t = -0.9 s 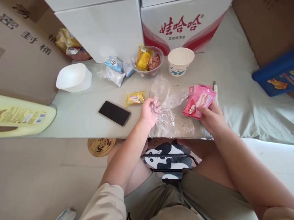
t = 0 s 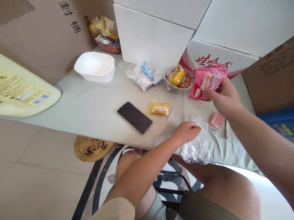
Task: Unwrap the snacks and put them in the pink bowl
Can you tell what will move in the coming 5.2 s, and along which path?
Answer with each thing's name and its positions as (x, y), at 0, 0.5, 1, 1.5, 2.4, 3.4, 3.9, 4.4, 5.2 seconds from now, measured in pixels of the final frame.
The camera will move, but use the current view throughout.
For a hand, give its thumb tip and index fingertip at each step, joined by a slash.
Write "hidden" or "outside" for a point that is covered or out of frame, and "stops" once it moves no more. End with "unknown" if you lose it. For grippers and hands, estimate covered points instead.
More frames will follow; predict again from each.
bright pink wafer packets: (207, 83) (179, 71) (178, 73) stops
clear plastic wrapping bag: (195, 145) (190, 145) (191, 148) (190, 142) (196, 131) (204, 136) (197, 131) (201, 129) (191, 133)
left hand: (198, 129)/(193, 133) (198, 128)/(190, 132) (201, 130)/(193, 133) (196, 124)/(191, 131) (187, 140)/(187, 143) (184, 121)/(179, 126) (181, 120)/(177, 123) (186, 115)/(183, 119) (180, 120)/(182, 113)
right hand: (202, 92)/(205, 83) (181, 79)/(186, 69) unknown

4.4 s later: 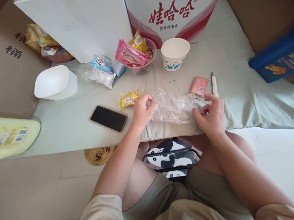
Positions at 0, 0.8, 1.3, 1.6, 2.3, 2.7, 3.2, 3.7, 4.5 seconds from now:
clear plastic wrapping bag: (174, 108) (169, 115) (179, 132) (178, 128) (188, 119) (181, 111) (176, 120) (179, 115) (184, 120)
left hand: (154, 99)/(152, 104) (154, 105)/(155, 97) (175, 118)/(177, 113) (167, 106)/(163, 101) (164, 105)/(161, 104) (176, 119)/(183, 115) (165, 102)/(173, 106) (171, 111)/(175, 106) (170, 110)/(174, 107)

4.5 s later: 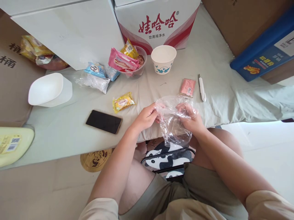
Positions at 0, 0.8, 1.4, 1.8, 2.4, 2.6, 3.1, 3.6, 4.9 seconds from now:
clear plastic wrapping bag: (175, 119) (170, 126) (169, 127) (165, 125) (165, 118) (166, 115) (165, 115) (164, 116) (173, 119)
left hand: (162, 110)/(166, 108) (160, 109)/(161, 111) (161, 108)/(161, 112) (156, 103)/(158, 112) (161, 110)/(158, 111) (161, 108)/(161, 106) (162, 108)/(162, 105) (162, 111)/(163, 108) (163, 114)/(163, 114)
right hand: (176, 114)/(179, 114) (176, 116)/(174, 117) (178, 114)/(174, 118) unknown

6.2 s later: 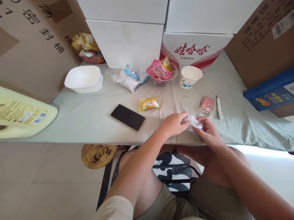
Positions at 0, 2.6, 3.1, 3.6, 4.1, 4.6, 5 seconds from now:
yellow snack in a clear plastic bag: (89, 42) (89, 42) (81, 57) (83, 43) (183, 103) (176, 108) (185, 121)
right hand: (193, 126)/(198, 124) (93, 70)/(95, 67) (78, 70)/(75, 65) (86, 57)/(79, 51) (185, 115)/(182, 109) (209, 112)/(211, 102) (202, 115)/(200, 112)

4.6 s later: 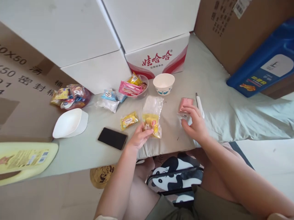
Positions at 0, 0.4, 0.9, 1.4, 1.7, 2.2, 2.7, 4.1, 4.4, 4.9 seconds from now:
small salmon-pink snack pack: (186, 105) (186, 105) (186, 105) (186, 105) (187, 105) (176, 109) (170, 116) (167, 120) (167, 125) (170, 123)
yellow snack in a clear plastic bag: (152, 122) (167, 130) (161, 126) (151, 120) (147, 120) (147, 121) (146, 121) stops
left hand: (154, 130)/(152, 125) (160, 132)/(164, 131) (159, 124)/(161, 127) (157, 126)/(157, 123) (152, 124)/(151, 122) (153, 126)/(151, 124) (151, 124)/(150, 122) stops
right hand: (182, 120)/(178, 110) (175, 125)/(172, 123) (160, 134)/(163, 125) (158, 136)/(153, 132) (176, 118)/(173, 114) (172, 120)/(171, 117) (172, 122)/(169, 111) (168, 123)/(166, 115) (165, 127)/(166, 123) (167, 125)/(167, 121)

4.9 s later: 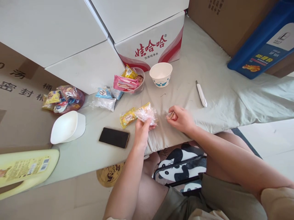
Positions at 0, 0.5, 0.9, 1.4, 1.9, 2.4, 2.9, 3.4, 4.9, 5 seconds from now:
small salmon-pink snack pack: (171, 116) (170, 111) (170, 111) (173, 105) (158, 93) (133, 73) (129, 76) stops
yellow snack in a clear plastic bag: (146, 113) (145, 113) (146, 113) (147, 112) (146, 113) (144, 114) (154, 119) (154, 127) (153, 117) (156, 117)
left hand: (151, 117)/(148, 116) (151, 117)/(149, 115) (151, 117)/(148, 116) (152, 116)/(149, 114) (151, 118)/(149, 115) (147, 120)/(147, 119) (160, 131)/(160, 122) (139, 115)/(151, 132) (151, 122)/(153, 122) (153, 121)/(156, 123)
right hand: (168, 117)/(168, 114) (170, 117)/(168, 107) (168, 113)/(170, 105) (173, 112)/(172, 97) (161, 94)/(166, 91) (138, 76)/(136, 71) (152, 118)/(152, 109) (159, 119)/(155, 109) (163, 119)/(163, 115) (159, 118)/(161, 113)

